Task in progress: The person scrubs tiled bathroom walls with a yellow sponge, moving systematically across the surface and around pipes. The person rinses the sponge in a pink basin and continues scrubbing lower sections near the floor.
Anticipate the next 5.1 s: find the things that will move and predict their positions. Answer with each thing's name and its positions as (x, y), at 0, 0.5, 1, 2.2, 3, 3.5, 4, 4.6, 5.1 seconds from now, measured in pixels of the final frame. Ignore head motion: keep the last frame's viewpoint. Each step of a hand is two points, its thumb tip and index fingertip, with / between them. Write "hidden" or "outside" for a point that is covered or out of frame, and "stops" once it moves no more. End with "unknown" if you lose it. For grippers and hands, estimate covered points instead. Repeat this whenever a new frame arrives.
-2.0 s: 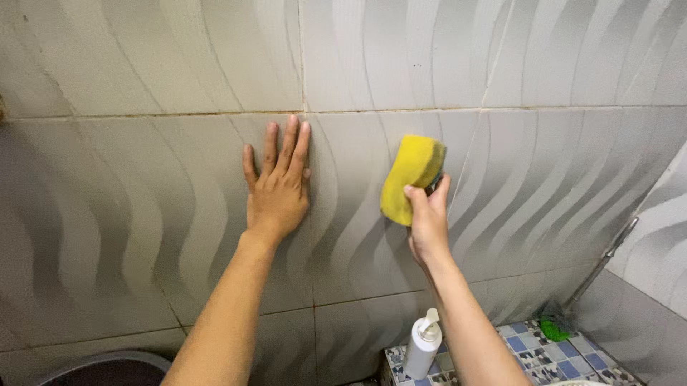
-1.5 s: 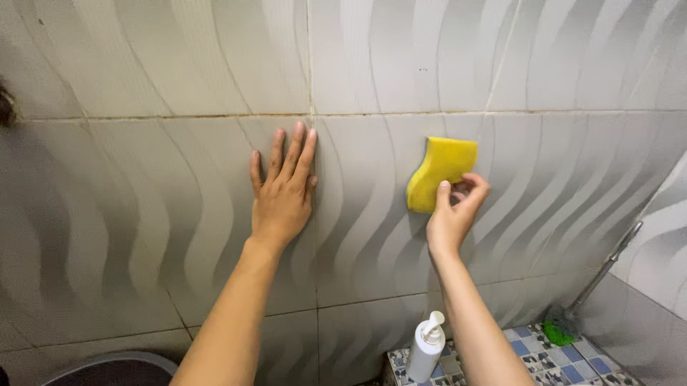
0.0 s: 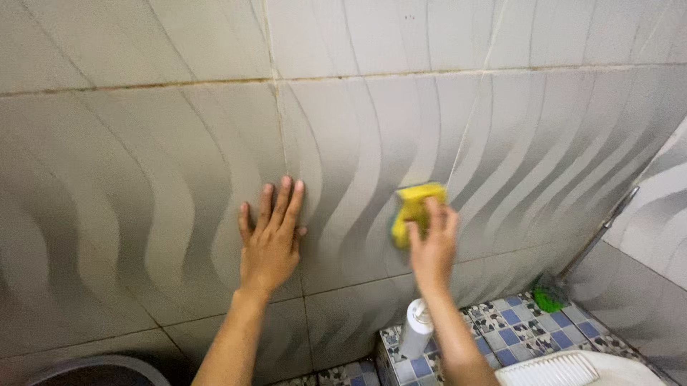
yellow sponge: (416, 211) (328, 253) (430, 249) (342, 265) (404, 264) (329, 281) (414, 261) (362, 212) (322, 221)
left hand: (301, 227)/(301, 187) (306, 226)/(306, 188) (300, 229)/(301, 191) (297, 286)/(294, 239) (298, 295)/(308, 243) (300, 295)/(310, 240) (297, 295)/(311, 238) (295, 294)/(306, 240) (307, 296)/(317, 241)
right hand: (412, 222)/(429, 198) (332, 274)/(328, 248) (422, 257)/(441, 238) (338, 276)/(351, 254) (396, 272)/(419, 257) (333, 307)/(328, 286) (406, 268)/(432, 252) (360, 231)/(364, 202) (333, 245)/(317, 220)

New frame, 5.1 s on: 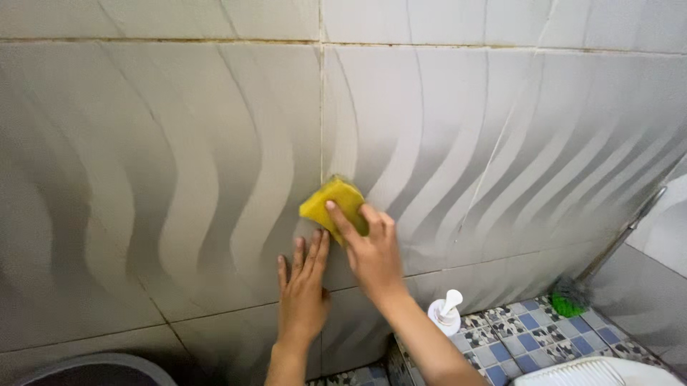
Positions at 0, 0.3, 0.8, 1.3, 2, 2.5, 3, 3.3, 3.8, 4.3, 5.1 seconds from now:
yellow sponge: (334, 207) (419, 205) (312, 280) (301, 274) (260, 269) (213, 307) (286, 273) (286, 316) (360, 284) (345, 303) (369, 289)
left hand: (314, 291)/(326, 231) (308, 291)/(325, 232) (266, 326)/(261, 285) (258, 324)/(244, 293) (257, 341)/(222, 310) (249, 347)/(195, 349) (254, 360)/(230, 340) (257, 359)/(254, 348) (279, 349)/(280, 339) (302, 344)/(307, 332) (293, 341)/(299, 330)
right hand: (345, 234)/(328, 205) (408, 225)/(425, 196) (320, 295)/(321, 270) (314, 294)/(299, 276) (271, 285)/(255, 268) (244, 321)/(209, 317) (295, 295)/(285, 278) (306, 328)/(278, 321) (355, 298)/(364, 277) (348, 312)/(357, 306) (359, 297)/(392, 289)

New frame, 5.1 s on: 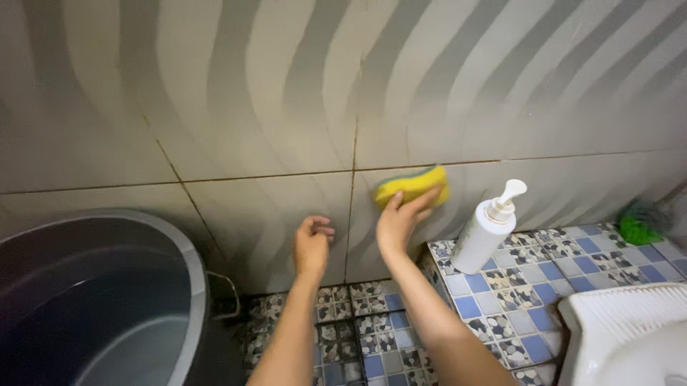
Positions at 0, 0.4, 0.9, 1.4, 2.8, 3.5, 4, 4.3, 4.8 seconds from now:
yellow sponge: (412, 188) (403, 211) (372, 176) (292, 230) (269, 246) (309, 239) (302, 194) (269, 243) (248, 226)
left hand: (320, 232)/(327, 223) (307, 244)/(314, 233) (309, 237)/(314, 225) (292, 261)/(273, 247) (269, 252)/(263, 264) (295, 260)/(296, 256) (289, 269)/(288, 265) (276, 267)/(263, 271) (247, 266)/(241, 272)
right hand: (399, 195)/(440, 190) (392, 217)/(425, 219) (357, 195)/(386, 171) (320, 241)/(282, 231) (292, 260)/(260, 250) (337, 249)/(301, 242) (317, 213)/(294, 190) (295, 255)/(264, 247) (278, 237)/(240, 230)

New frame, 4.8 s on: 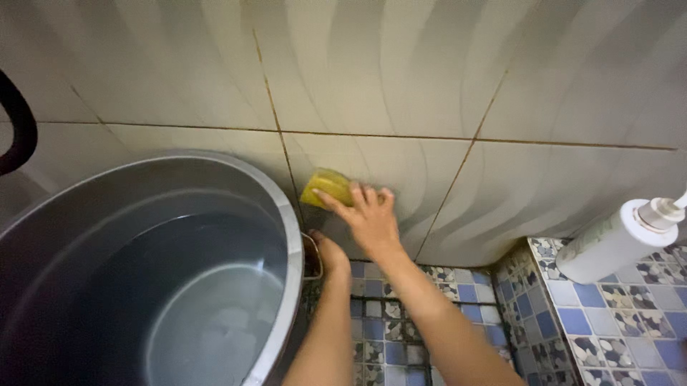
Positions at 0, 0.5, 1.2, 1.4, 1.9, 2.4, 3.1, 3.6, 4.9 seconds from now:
yellow sponge: (327, 190) (350, 221) (333, 225) (364, 232) (427, 195) (402, 224) (392, 229) (461, 159) (483, 220)
left hand: (310, 230)/(300, 234) (317, 224)/(317, 223) (320, 231)/(325, 231) (330, 230)/(331, 233) (335, 233)/(336, 238) (349, 234)/(332, 236) (357, 232)/(337, 232) (351, 227)/(341, 223) (421, 227)/(429, 237)
right hand: (355, 208)/(320, 193) (383, 242)/(353, 227) (353, 245)/(334, 229) (391, 252)/(365, 234) (437, 213)/(423, 194) (431, 237)/(398, 228) (418, 244)/(383, 230) (448, 185)/(464, 150) (464, 228)/(517, 220)

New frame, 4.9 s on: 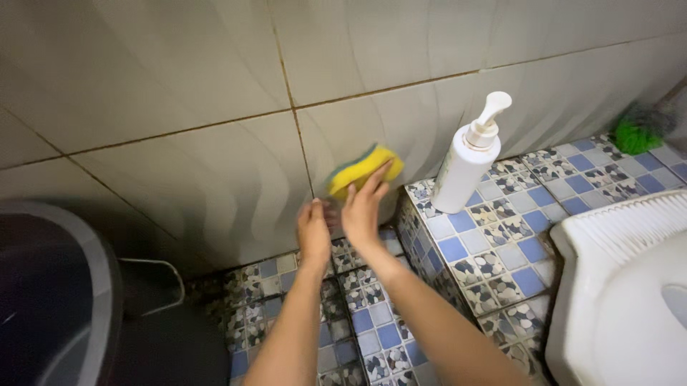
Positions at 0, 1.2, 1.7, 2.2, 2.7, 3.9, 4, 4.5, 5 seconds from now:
yellow sponge: (365, 172) (394, 155) (365, 194) (377, 183) (370, 201) (364, 208) (369, 214) (373, 201) (370, 213)
left hand: (316, 199)/(329, 205) (344, 187)/(357, 195) (334, 202)/(334, 210) (344, 192)/(345, 203) (340, 213)/(347, 220) (323, 214)/(333, 221) (329, 218)/(338, 223) (346, 206)/(348, 209) (351, 213)/(356, 221)
right hand: (352, 186)/(393, 161) (379, 167)/(422, 149) (354, 199)/(377, 190) (382, 175)/(378, 175) (375, 194)/(372, 193) (363, 201)/(366, 200) (371, 205)/(369, 204) (379, 194)/(380, 190) (375, 201)/(365, 201)

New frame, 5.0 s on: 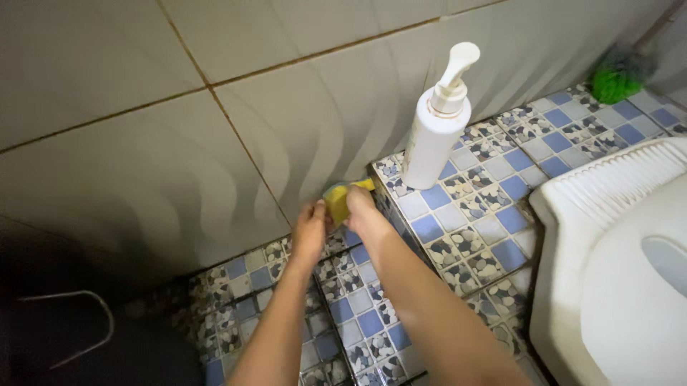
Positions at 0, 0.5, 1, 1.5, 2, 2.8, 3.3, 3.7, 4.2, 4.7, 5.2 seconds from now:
yellow sponge: (346, 197) (344, 185) (346, 192) (345, 174) (344, 180) (337, 200) (339, 192) (346, 201) (344, 203) (347, 209) (331, 191)
left hand: (320, 199)/(329, 208) (316, 193)/(317, 200) (320, 201)/(324, 206) (318, 194)/(317, 193) (317, 195)/(317, 195) (314, 206)/(314, 208) (308, 205)/(308, 200) (321, 222)/(319, 210) (303, 221)/(306, 213) (291, 235)/(294, 219) (290, 224)/(292, 215)
right hand: (349, 184)/(339, 185) (350, 173)/(358, 169) (352, 180)/(367, 179) (350, 170)/(371, 165) (350, 176)/(364, 171) (341, 194)/(336, 193) (342, 188)/(361, 185) (345, 198)/(357, 194) (351, 198)/(352, 193) (355, 201)/(355, 199) (334, 182)/(333, 179)

